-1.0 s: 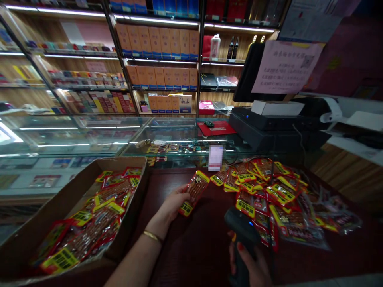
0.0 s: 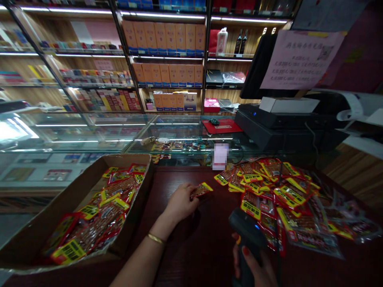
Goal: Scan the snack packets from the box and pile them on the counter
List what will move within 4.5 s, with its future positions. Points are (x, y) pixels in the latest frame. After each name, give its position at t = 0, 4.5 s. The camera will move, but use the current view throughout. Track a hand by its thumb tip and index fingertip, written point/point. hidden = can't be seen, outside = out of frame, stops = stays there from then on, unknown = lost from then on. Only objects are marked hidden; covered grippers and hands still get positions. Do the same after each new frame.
left hand: (194, 199)/(199, 191) (110, 184)/(105, 184)

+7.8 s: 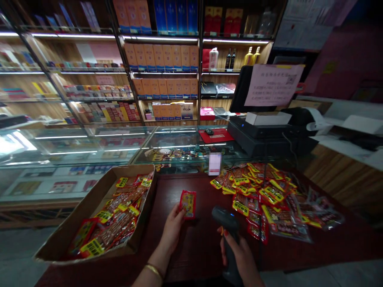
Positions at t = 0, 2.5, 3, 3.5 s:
left hand: (187, 209)/(186, 202) (195, 201)/(200, 195) (196, 201)/(201, 198) (195, 198)/(196, 191)

